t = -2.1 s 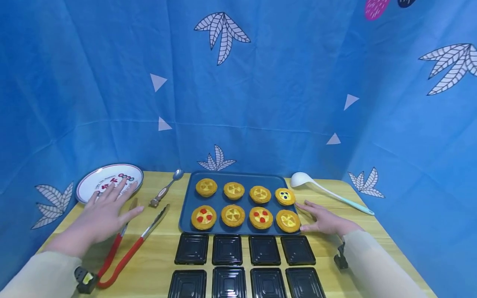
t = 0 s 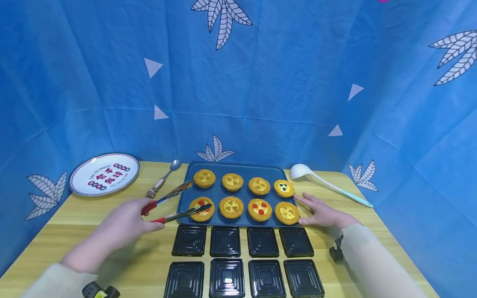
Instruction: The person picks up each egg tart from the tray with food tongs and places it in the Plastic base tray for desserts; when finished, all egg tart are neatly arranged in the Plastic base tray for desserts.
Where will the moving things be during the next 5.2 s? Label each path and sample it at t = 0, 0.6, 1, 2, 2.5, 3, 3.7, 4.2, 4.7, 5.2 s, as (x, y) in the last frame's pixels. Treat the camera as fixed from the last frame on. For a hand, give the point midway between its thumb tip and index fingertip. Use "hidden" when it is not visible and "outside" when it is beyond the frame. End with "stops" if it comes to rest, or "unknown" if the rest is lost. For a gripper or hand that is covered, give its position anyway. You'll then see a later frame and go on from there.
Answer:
red-handled metal food tongs: (158, 212) (164, 221) (163, 220) (145, 247) (146, 248) (177, 217) (197, 213) (196, 213) (185, 236) (188, 240)
egg tart with red berries: (201, 209) (201, 209) (201, 208) (190, 234) (191, 239) stops
egg tart with yellow fruit: (231, 208) (231, 208) (231, 208) (231, 208) (231, 208) (231, 208) (231, 208) (232, 207) (227, 230) (226, 237)
left hand: (164, 215) (171, 221) (171, 220) (153, 248) (153, 247) (185, 218) (205, 213) (204, 212) (194, 234) (194, 240)

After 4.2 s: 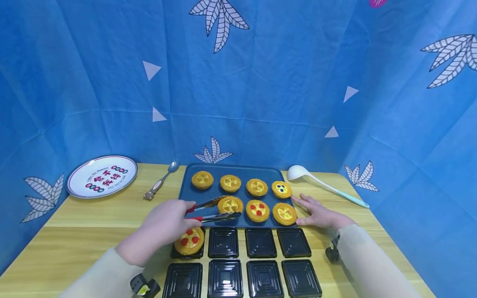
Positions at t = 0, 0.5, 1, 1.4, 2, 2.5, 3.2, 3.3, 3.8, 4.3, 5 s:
red-handled metal food tongs: (195, 214) (183, 237) (186, 241) (187, 243) (198, 195) (223, 202) (226, 199) (225, 200) (225, 222) (226, 227) (246, 203)
egg tart with yellow fruit: (230, 208) (225, 231) (224, 238) stops
egg tart with red berries: (257, 211) (257, 211) (257, 211) (257, 211) (257, 211) (257, 211) (259, 206) (259, 206) (262, 232) (261, 238) (262, 240)
left hand: (202, 213) (193, 235) (193, 241) (194, 244) (205, 197) (229, 208) (233, 203) (233, 202) (233, 222) (233, 229) (251, 209)

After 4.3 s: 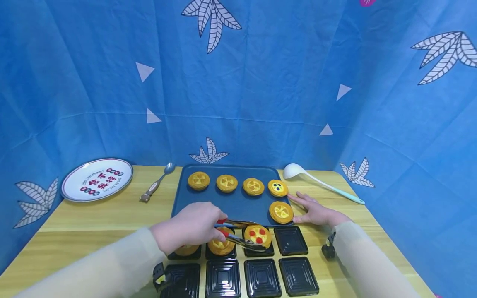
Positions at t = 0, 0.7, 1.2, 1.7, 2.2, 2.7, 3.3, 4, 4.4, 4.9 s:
red-handled metal food tongs: (222, 227) (242, 203) (251, 204) (253, 206) (254, 209) (259, 224) (223, 193) (164, 180) (169, 182) (166, 178)
egg tart with yellow fruit: (281, 212) (281, 212) (281, 212) (281, 212) (288, 217) (292, 235) stops
left hand: (229, 229) (247, 208) (255, 213) (256, 214) (260, 213) (264, 229) (229, 194) (169, 181) (174, 182) (172, 177)

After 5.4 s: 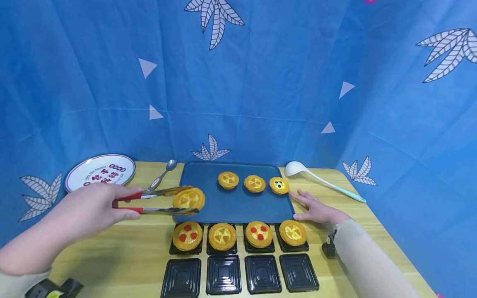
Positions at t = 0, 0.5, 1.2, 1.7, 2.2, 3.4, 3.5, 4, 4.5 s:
red-handled metal food tongs: (139, 204) (131, 267) (131, 269) (133, 254) (169, 182) (199, 179) (199, 179) (188, 189) (177, 249)
egg tart with yellow fruit: (189, 200) (184, 272) (182, 275) stops
egg tart with yellow fruit: (228, 180) (228, 180) (228, 180) (228, 180) (228, 180) (228, 180) (228, 179) (228, 190) (225, 253)
left hand: (147, 203) (138, 269) (140, 272) (140, 251) (175, 183) (204, 179) (203, 179) (193, 189) (185, 249)

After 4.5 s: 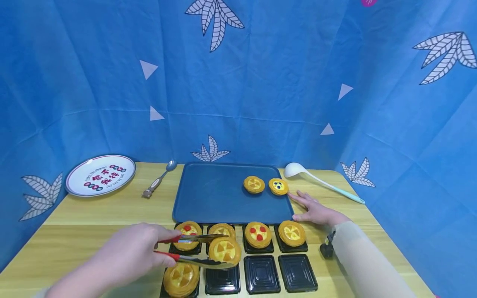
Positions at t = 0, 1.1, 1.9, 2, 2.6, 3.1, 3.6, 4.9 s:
red-handled metal food tongs: (176, 248) (180, 264) (211, 183) (217, 181) (228, 183) (227, 183) (223, 185) (227, 257)
egg tart with yellow fruit: (224, 252) (225, 271) stops
egg tart with yellow fruit: (254, 185) (254, 185) (254, 185) (254, 185) (254, 185) (253, 184) (257, 190) (265, 270)
left hand: (184, 248) (186, 264) (216, 183) (222, 181) (232, 184) (231, 183) (229, 187) (233, 257)

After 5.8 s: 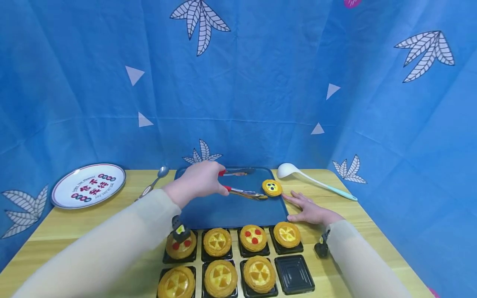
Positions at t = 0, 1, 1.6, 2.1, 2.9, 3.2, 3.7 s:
red-handled metal food tongs: (225, 180) (245, 183) (248, 193) (256, 243) (261, 251) (259, 247) (172, 183)
egg tart with blueberries: (272, 188) (272, 187) (287, 200) (299, 262) (299, 271) stops
left hand: (230, 181) (251, 186) (253, 194) (265, 243) (268, 255) (266, 247) (178, 185)

